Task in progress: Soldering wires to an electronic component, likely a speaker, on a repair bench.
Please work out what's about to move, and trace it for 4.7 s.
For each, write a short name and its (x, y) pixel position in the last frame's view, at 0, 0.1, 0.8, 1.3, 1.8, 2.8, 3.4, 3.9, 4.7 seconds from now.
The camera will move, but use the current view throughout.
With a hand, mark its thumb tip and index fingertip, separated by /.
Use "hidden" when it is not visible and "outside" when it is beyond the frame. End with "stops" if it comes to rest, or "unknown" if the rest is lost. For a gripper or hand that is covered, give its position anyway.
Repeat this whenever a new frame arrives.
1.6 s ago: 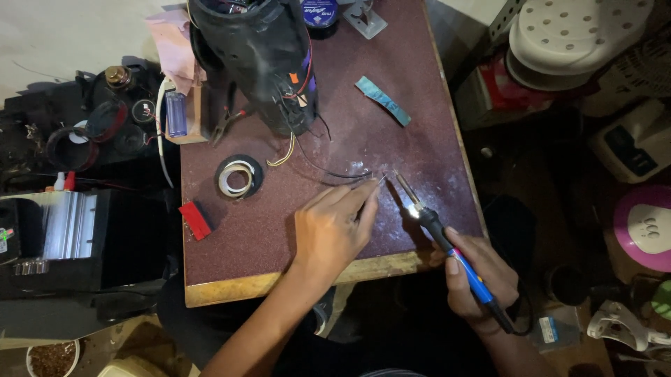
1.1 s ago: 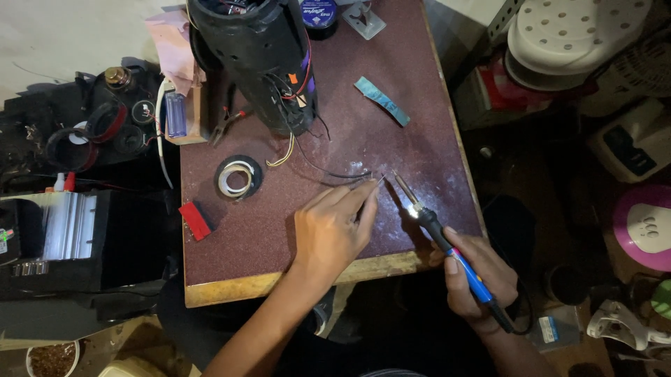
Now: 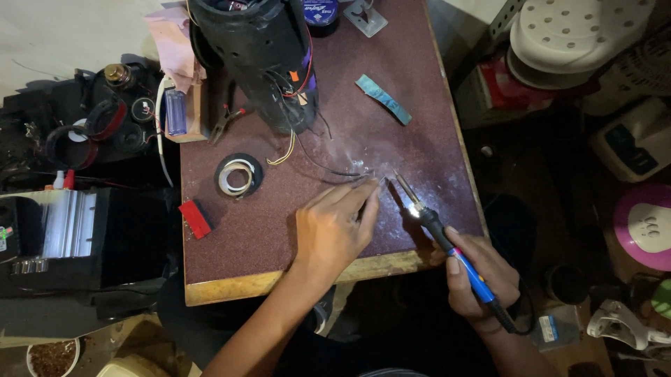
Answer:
blue spool of solder wire: (379, 184) (379, 184) (378, 183) (350, 220) (383, 186) (343, 188) (347, 191) (348, 204) (357, 199)
left hand: (375, 190)/(378, 186) (374, 190)/(378, 188) (375, 189)/(378, 183) (371, 189)/(377, 184) (379, 193)/(383, 188) (373, 169)/(379, 168) (380, 172)/(384, 171) (376, 180)/(379, 174) (384, 177)/(384, 169)
right hand: (452, 258)/(452, 233) (453, 257)/(450, 232) (453, 257)/(450, 232) (454, 256)/(452, 232) (455, 258)/(454, 231) (435, 254)/(439, 235) (434, 252)/(436, 233) (454, 249)/(456, 221) (445, 250)/(445, 226)

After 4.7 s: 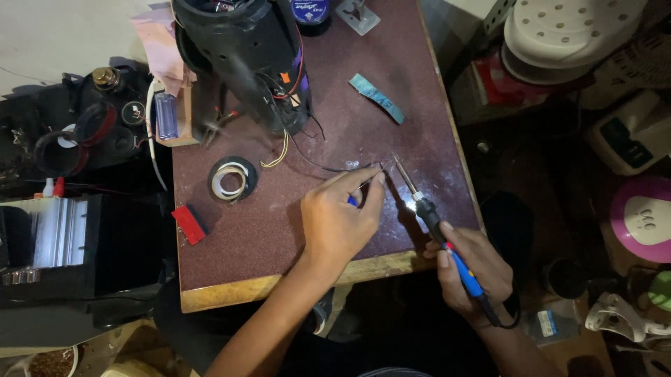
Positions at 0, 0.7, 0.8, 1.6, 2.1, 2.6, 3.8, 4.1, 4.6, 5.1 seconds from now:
blue and black soldering iron: (438, 234) (437, 234) (436, 234) (440, 231) (443, 227) (452, 221) (405, 231) (399, 228) (401, 229) (404, 224)
blue spool of solder wire: (352, 200) (352, 200) (354, 200) (320, 225) (296, 232) (273, 233) stops
thin red and black wires: (329, 169) (329, 169) (329, 169) (329, 169) (329, 169) hidden (314, 156) (313, 158) (318, 157) (319, 154)
left hand: (378, 178)/(379, 169) (377, 179)/(379, 169) (377, 179)/(379, 168) (343, 204)/(347, 196) (315, 208)/(308, 190) (371, 172)/(373, 174) (328, 155)/(330, 159) stops
right hand: (442, 251)/(441, 226) (439, 250)/(440, 228) (439, 250)/(440, 228) (446, 250)/(447, 223) (451, 248)/(450, 222) (462, 245)/(461, 216) (414, 280)/(423, 251) (408, 274)/(415, 244) (411, 277)/(417, 246) (414, 268)/(419, 238)

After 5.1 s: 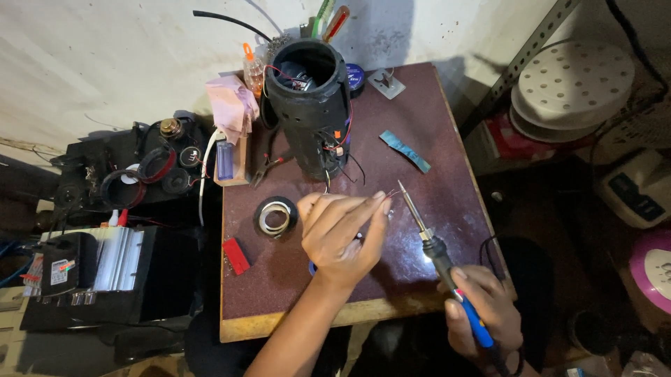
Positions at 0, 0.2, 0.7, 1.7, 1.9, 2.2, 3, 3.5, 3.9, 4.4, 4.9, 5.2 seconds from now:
blue and black soldering iron: (440, 261) (437, 264) (439, 260) (453, 260) (454, 260) (447, 261) (440, 260) (440, 260) (439, 260) (496, 220) (473, 208) (399, 258)
thin red and black wires: (387, 196) (385, 197) (387, 194) (384, 193) (390, 194) (392, 194) (390, 194) (390, 193) (390, 192) (396, 193) (363, 209) (363, 209)
left hand: (383, 197)/(385, 199) (384, 195)/(387, 200) (385, 196)/(387, 199) (381, 193)/(381, 198) (385, 195)/(386, 199) (386, 196)/(386, 198) (386, 195)/(386, 201) (387, 195)/(387, 201) (385, 194)/(386, 200) (394, 198)/(391, 203) (415, 244)/(422, 229) (424, 276)/(432, 271)
right hand: (451, 302)/(456, 273) (447, 306)/(453, 282) (450, 302)/(456, 274) (466, 303)/(474, 277) (464, 301)/(475, 275) (455, 299)/(461, 277) (447, 292)/(446, 280) (442, 296)/(445, 277) (443, 291)/(443, 280) (515, 259)/(517, 223) (505, 245)/(490, 211) (428, 281)/(410, 247)

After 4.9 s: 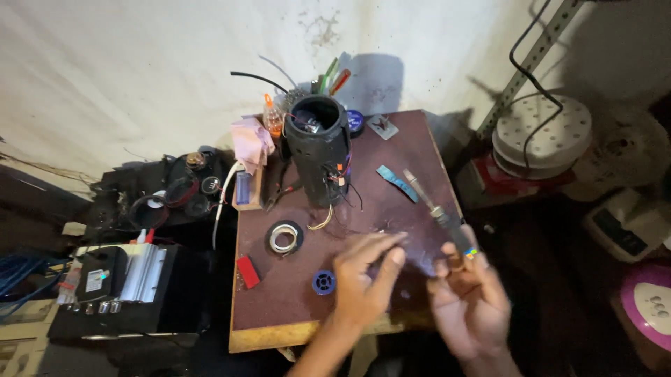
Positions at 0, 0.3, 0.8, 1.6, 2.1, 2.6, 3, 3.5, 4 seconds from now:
blue and black soldering iron: (450, 226) (390, 268) (356, 267) (388, 247) (396, 246) stops
teal sandpaper strip: (397, 182) (397, 182) (397, 182) (404, 155) (408, 177) (409, 179) (404, 185) (413, 167) (419, 168)
left hand: (399, 250)/(406, 241) (409, 279)/(416, 276) (371, 273)/(383, 277) (401, 255)/(405, 253) (409, 249)/(400, 274) (408, 251)/(399, 274) (411, 251)/(414, 250) (409, 253)/(413, 256) (410, 251)/(406, 269)
right hand: (477, 256)/(464, 229) (417, 290)/(401, 261) unknown

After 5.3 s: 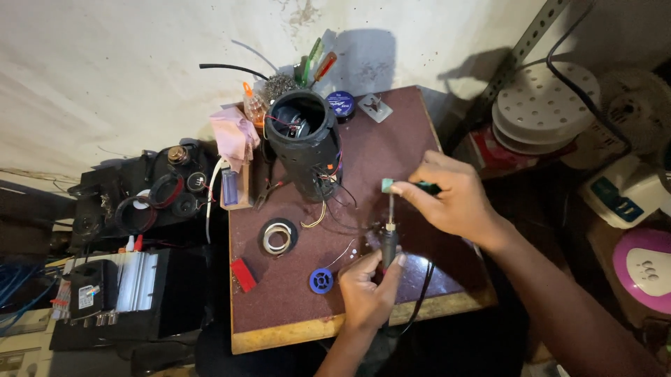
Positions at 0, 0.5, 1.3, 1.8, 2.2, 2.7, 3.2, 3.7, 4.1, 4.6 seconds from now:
blue and black soldering iron: (389, 248) (386, 247) (380, 251) (372, 251) (373, 251) (373, 250) (375, 251) (372, 251) (378, 251) (379, 252)
teal sandpaper strip: (393, 186) (400, 168) (411, 152) (422, 157) (374, 192) (378, 181) (398, 161) (428, 168) (393, 179) (378, 195)
left hand: (401, 255)/(403, 265) (398, 256)/(402, 264) (385, 260)/(401, 255) (371, 260)/(394, 260) (373, 260)/(392, 270) (374, 260)/(389, 273) (378, 260)/(393, 267) (367, 260)/(392, 252) (380, 260)/(392, 263) (380, 261)/(392, 266)
right hand: (395, 182)/(414, 188) (401, 170)/(419, 181) (422, 156)/(425, 168) (431, 165)/(420, 158) (376, 188)/(388, 196) (378, 181)/(390, 186) (407, 159)/(410, 162) (423, 178)/(415, 159) (420, 193)/(397, 180) (412, 196)/(383, 190)

